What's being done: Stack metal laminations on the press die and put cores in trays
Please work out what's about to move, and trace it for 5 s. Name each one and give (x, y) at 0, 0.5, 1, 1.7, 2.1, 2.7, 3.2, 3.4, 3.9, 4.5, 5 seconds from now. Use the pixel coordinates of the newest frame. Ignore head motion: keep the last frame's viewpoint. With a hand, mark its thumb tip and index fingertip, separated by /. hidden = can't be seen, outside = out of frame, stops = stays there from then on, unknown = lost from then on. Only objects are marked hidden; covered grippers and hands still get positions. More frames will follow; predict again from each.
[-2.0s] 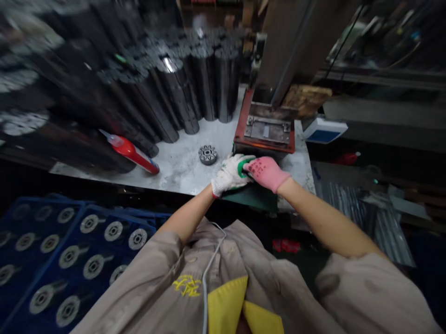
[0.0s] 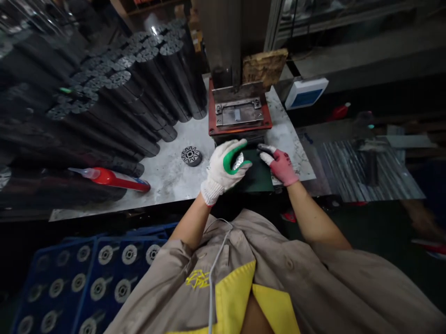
round slotted metal rotor core: (238, 162) (241, 167) (240, 163) (234, 166) (282, 142) (286, 142) stops
round slotted metal rotor core: (192, 156) (192, 156) (192, 156) (192, 156) (192, 156) (207, 158) (224, 159) (235, 160) (233, 159) (233, 162) (234, 158)
left hand: (251, 164)/(245, 143) (252, 169)/(248, 151) (248, 163)/(242, 146) (204, 147)/(211, 141) (206, 147)/(212, 142) unknown
right hand: (260, 155)/(256, 148) (260, 155)/(256, 148) (259, 156)/(255, 149) (227, 176)/(229, 153) (266, 153)/(276, 134) (266, 164)/(265, 154) (260, 168)/(257, 161) (260, 168)/(258, 160) (227, 123)/(241, 116) (238, 155)/(236, 156) (233, 133)/(238, 122)

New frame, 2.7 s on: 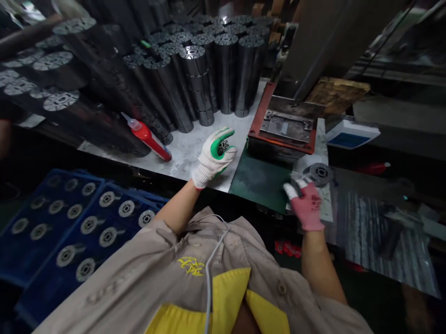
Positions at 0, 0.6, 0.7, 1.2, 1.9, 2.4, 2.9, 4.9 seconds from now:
round slotted metal rotor core: (234, 156) (249, 164) (257, 169) (257, 167) (255, 170) (257, 167) (255, 170) hidden
right hand: (288, 186)/(289, 176) (279, 187)/(278, 180) (279, 187)/(279, 179) (269, 132)/(284, 131) (264, 165)/(261, 166) (272, 143)/(280, 135) (260, 163)/(259, 164) (268, 148)/(274, 141)

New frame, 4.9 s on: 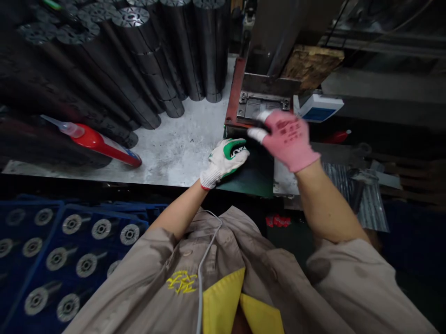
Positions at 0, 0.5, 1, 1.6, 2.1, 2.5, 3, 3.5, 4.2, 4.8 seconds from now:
right hand: (248, 133)/(253, 125) (247, 147)/(245, 145) (251, 116)/(262, 116) (241, 150)/(243, 148) (252, 134)/(252, 132) (249, 133)/(250, 129) (248, 150)/(243, 149) (250, 119)/(260, 113) unknown

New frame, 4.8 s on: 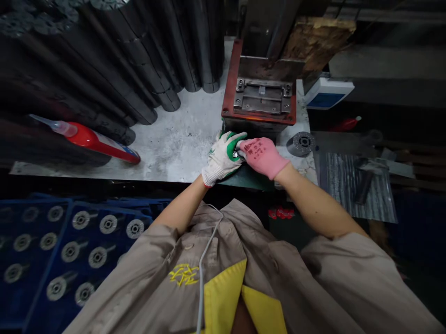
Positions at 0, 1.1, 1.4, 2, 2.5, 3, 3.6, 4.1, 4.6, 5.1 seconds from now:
right hand: (243, 150)/(241, 152) (248, 136)/(246, 134) (249, 106)/(259, 104) (244, 153)/(238, 155) (244, 134)/(246, 130) unknown

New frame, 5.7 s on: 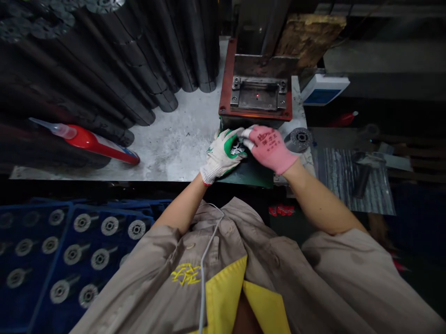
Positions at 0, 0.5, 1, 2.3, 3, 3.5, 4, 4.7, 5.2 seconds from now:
left hand: (250, 153)/(243, 131) (246, 145)/(243, 129) (252, 153)/(242, 130) (246, 147)/(244, 131) (245, 151)/(245, 131) (244, 153)/(246, 133) (248, 143)/(246, 134) (247, 153)/(245, 132) (247, 156)/(249, 134)
right hand: (246, 139)/(241, 138) (243, 117)/(247, 108) (245, 137)/(243, 136) (243, 123)/(248, 114) (244, 145)/(241, 145) (244, 146)/(241, 149) (250, 116)/(253, 108) (251, 145)/(244, 146) (244, 147)/(240, 146)

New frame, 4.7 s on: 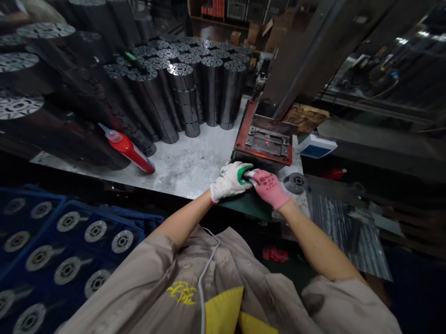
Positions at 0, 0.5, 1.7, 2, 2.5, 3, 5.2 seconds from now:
round slotted metal rotor core: (247, 176) (246, 178) (247, 179) (250, 188) (255, 178) (249, 185) hidden
right hand: (256, 178)/(249, 178) (249, 179)/(246, 177) (236, 190)/(245, 164) (262, 188)/(263, 174) (270, 186)/(267, 178) (268, 187)/(265, 179) unknown

